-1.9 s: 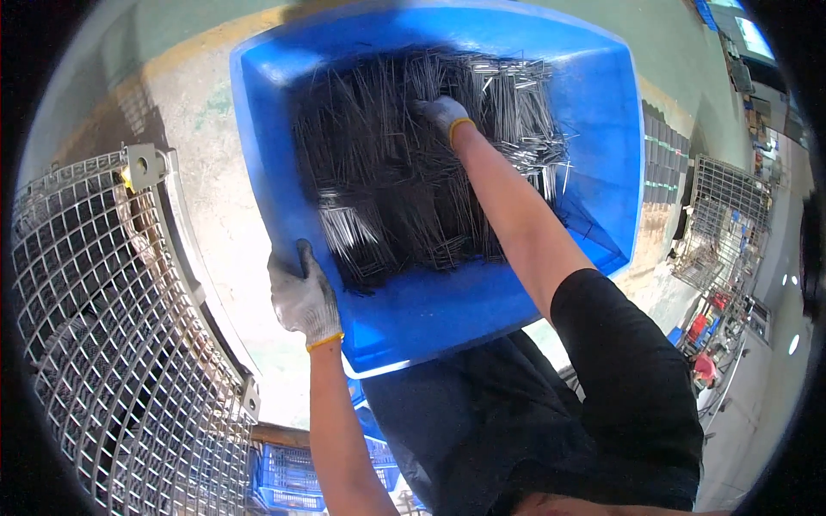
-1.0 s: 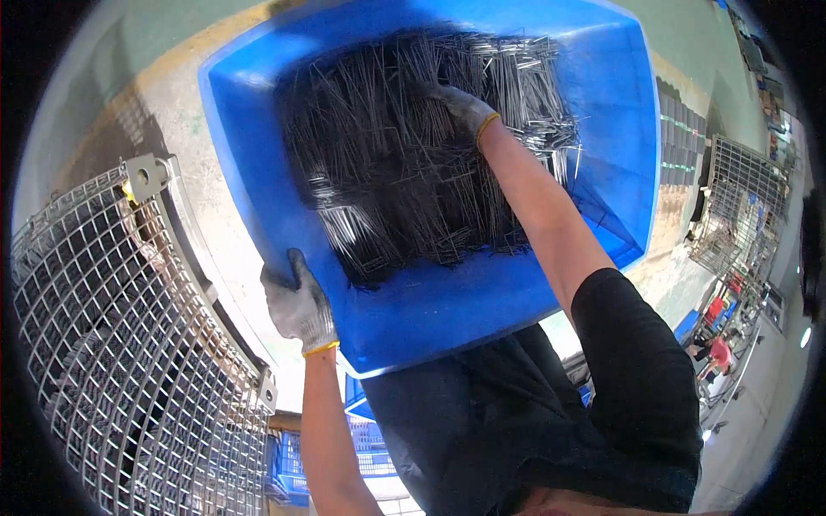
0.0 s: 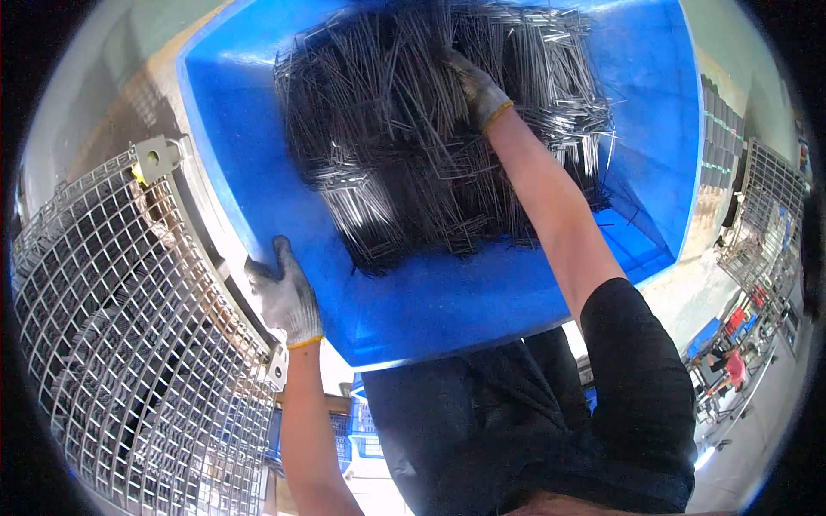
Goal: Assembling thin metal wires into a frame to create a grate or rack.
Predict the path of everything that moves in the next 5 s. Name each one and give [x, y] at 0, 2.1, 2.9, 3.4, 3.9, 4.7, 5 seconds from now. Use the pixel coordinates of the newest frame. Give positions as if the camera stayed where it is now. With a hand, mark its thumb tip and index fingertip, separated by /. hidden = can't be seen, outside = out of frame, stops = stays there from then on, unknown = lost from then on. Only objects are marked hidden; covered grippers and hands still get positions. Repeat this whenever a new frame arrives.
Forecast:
bundle of bent metal wires: [429, 80] [696, 316] [626, 378] [563, 453] [515, 471] [537, 464] [560, 471]
left hand: [282, 239]/[252, 259] [540, 249]/[582, 241] [534, 319]/[524, 324] [532, 385]/[508, 396] [517, 398]/[502, 398] [538, 355]/[528, 349] [540, 350]/[527, 348]
right hand: [438, 54]/[420, 53] [681, 182]/[645, 154] [619, 325]/[624, 314] [550, 432]/[559, 422] [493, 458]/[501, 450] [518, 423]/[524, 412] [542, 417]/[549, 407]

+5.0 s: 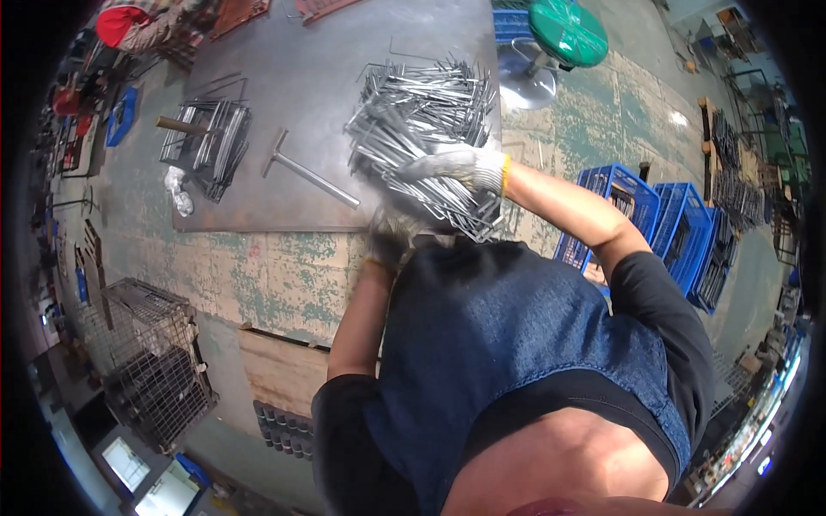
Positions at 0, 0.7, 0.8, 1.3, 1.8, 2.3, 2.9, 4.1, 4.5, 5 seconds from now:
bundle of bent metal wires: [423, 174] [388, 174] [374, 143] [374, 143] [374, 143] [374, 143] hidden hidden hidden hidden
orange jig with wire frame: [329, 5] [329, 5] [329, 5] [329, 5] [329, 5] [329, 5] [400, 22] [360, 124] [363, 63] [378, 49]
left hand: [394, 205]/[407, 192] [396, 187]/[406, 171] [377, 183]/[391, 171] [288, 217]/[297, 207] [288, 255]/[288, 274] [364, 150]/[352, 142] [373, 154]/[370, 148] [362, 236]/[363, 222] [370, 155]/[349, 171] [400, 50]/[372, 45]
right hand: [418, 170]/[399, 172] [373, 197]/[380, 183] [387, 199]/[380, 180] [537, 211]/[534, 204] [504, 164]/[495, 158] [515, 108]/[515, 105] outside outside outside [368, 1]/[366, 6]

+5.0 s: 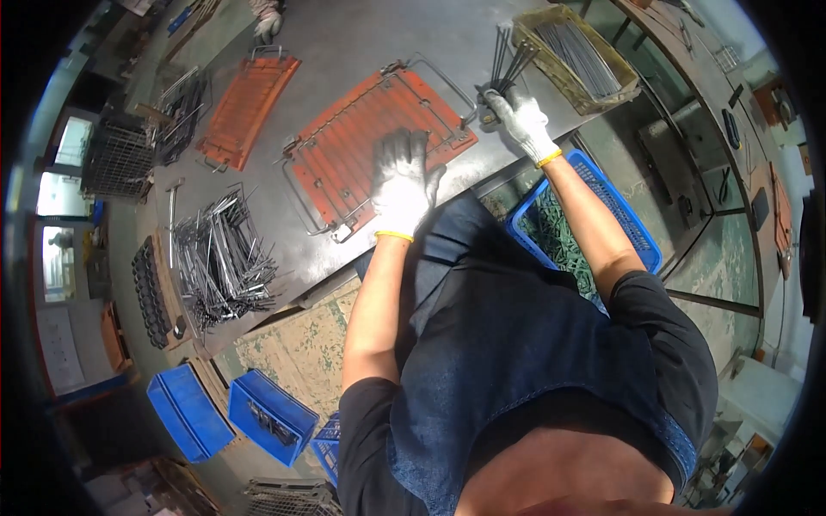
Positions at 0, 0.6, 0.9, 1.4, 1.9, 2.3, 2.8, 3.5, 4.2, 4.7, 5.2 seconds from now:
orange jig with wire frame: [378, 150] [368, 151] [368, 151] [368, 151] [368, 151] [368, 151] [368, 151] [369, 165] stops
bundle of straight metal wires: [503, 80] [448, 118] [480, 126] [473, 149] [398, 133] [385, 131] [381, 129] [383, 141] [367, 155] stops
left hand: [443, 168]/[426, 137] [474, 131]/[477, 107] [492, 152]/[500, 115] [499, 179]/[502, 161] [395, 138]/[416, 137] [386, 134]/[403, 140] [395, 146]/[385, 116] [402, 169]/[398, 130] [370, 195]/[362, 156] [361, 190]/[357, 151] [350, 194]/[335, 157]
right hand: [487, 97]/[486, 100] [457, 174]/[455, 179] [482, 167]/[474, 154] [481, 198]/[467, 176] [406, 182]/[393, 184] [400, 193]/[383, 188] [392, 186]/[388, 179] [438, 120]/[440, 107] [448, 113]/[446, 102] [459, 118]/[454, 98] [464, 94]/[463, 84]

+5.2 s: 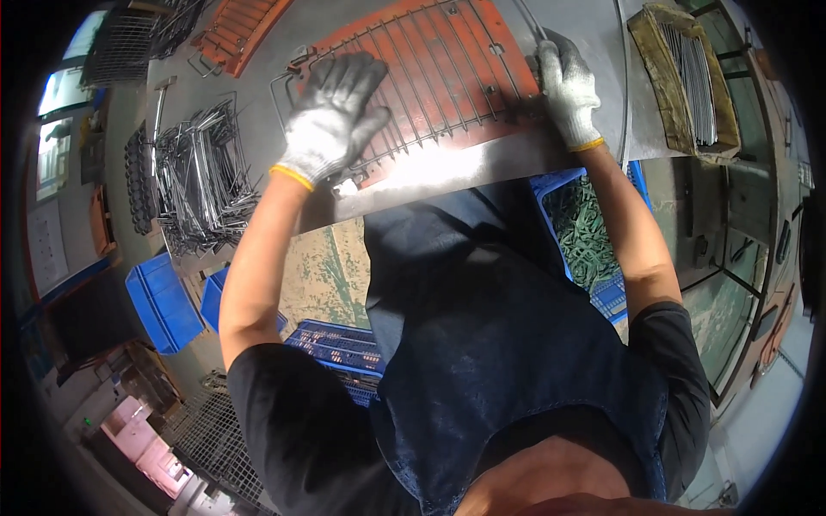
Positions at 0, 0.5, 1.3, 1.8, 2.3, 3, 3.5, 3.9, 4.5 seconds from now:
orange jig with wire frame: [416, 85] [428, 82] [428, 91] [426, 87] [437, 80] stops
bundle of straight metal wires: [407, 88] [419, 84] [421, 89] [437, 77] stops
bent metal wire: hidden hidden hidden hidden hidden [245, 130] [259, 134] [300, 149] [414, 125]
bent metal wire: hidden hidden hidden hidden hidden [247, 132] [261, 135] [301, 149] [402, 119]
left hand: [382, 111]/[376, 67] [386, 112]/[382, 70] [364, 33]/[364, 11] [357, 29]/[352, 10] [138, 173]/[148, 166] [265, 127]/[249, 141] [254, 117]/[265, 118] [296, 136]/[308, 138] [412, 127]/[416, 132]
right hand: [541, 48]/[543, 36] [556, 46]/[555, 38] [533, 74]/[539, 57] [527, 74]/[530, 58] [552, 55]/[553, 47] [578, 47]/[576, 41] [571, 51]/[567, 44] [570, 52]/[574, 29] [431, 135]/[424, 111]

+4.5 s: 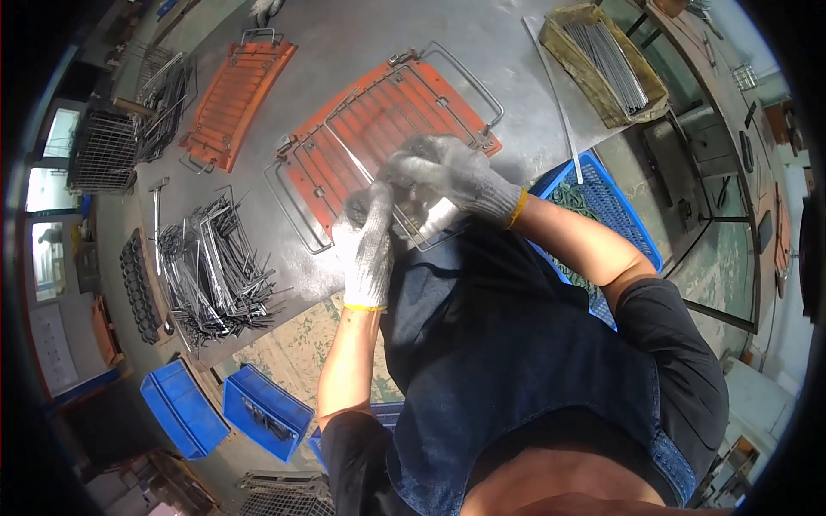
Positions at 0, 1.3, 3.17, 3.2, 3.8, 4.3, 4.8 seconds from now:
orange jig with wire frame: [390, 144] [390, 144] [390, 144] [390, 144] [390, 144] [390, 144] [393, 79]
bundle of straight metal wires: [387, 137] [387, 137] [387, 137] [387, 137] [387, 137] [387, 137] [397, 84]
bent metal wire: [377, 184] [424, 93] [450, 94] [450, 94] [450, 94] hidden hidden
bent metal wire: [370, 183] [328, 107] [323, 163] [321, 164] [323, 185] hidden hidden
left hand: [381, 187]/[386, 191] [341, 95]/[353, 111] [346, 158]/[355, 167] [343, 161]/[350, 173] [353, 181]/[336, 159] [293, 211]/[264, 205] [373, 161]/[392, 172]
right hand: [398, 189]/[387, 169] [450, 120]/[449, 114] [376, 216]/[361, 206] [372, 219]/[357, 209] [371, 243]/[365, 219] [425, 185]/[410, 175] [521, 145]/[512, 133]

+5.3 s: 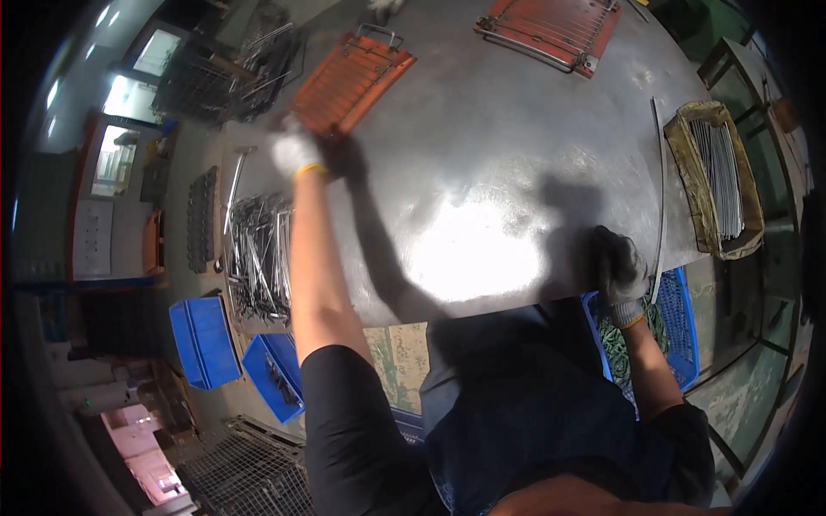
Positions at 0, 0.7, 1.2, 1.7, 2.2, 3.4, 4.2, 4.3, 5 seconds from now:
orange jig with wire frame: [351, 88] [376, 103] [473, 180] [419, 193] [422, 196] [476, 190] stops
bundle of straight metal wires: hidden hidden hidden [671, 152] [676, 150] [524, 196] [497, 236] [495, 240] [487, 164]
left hand: [296, 119]/[285, 134] [362, 157]/[370, 159] [393, 228]/[409, 226] [316, 222]/[335, 217] [321, 224]/[338, 222] [522, 207]/[521, 193] [511, 270]/[523, 255] [510, 270]/[522, 254] [493, 157]/[508, 159]
right hand: [604, 247]/[602, 231] [598, 255]/[593, 236] [598, 221]/[591, 208] [644, 165]/[663, 168] [671, 155]/[667, 160] [515, 241]/[513, 222] [500, 268]/[495, 233] [498, 267]/[494, 238] [500, 211]/[487, 199]

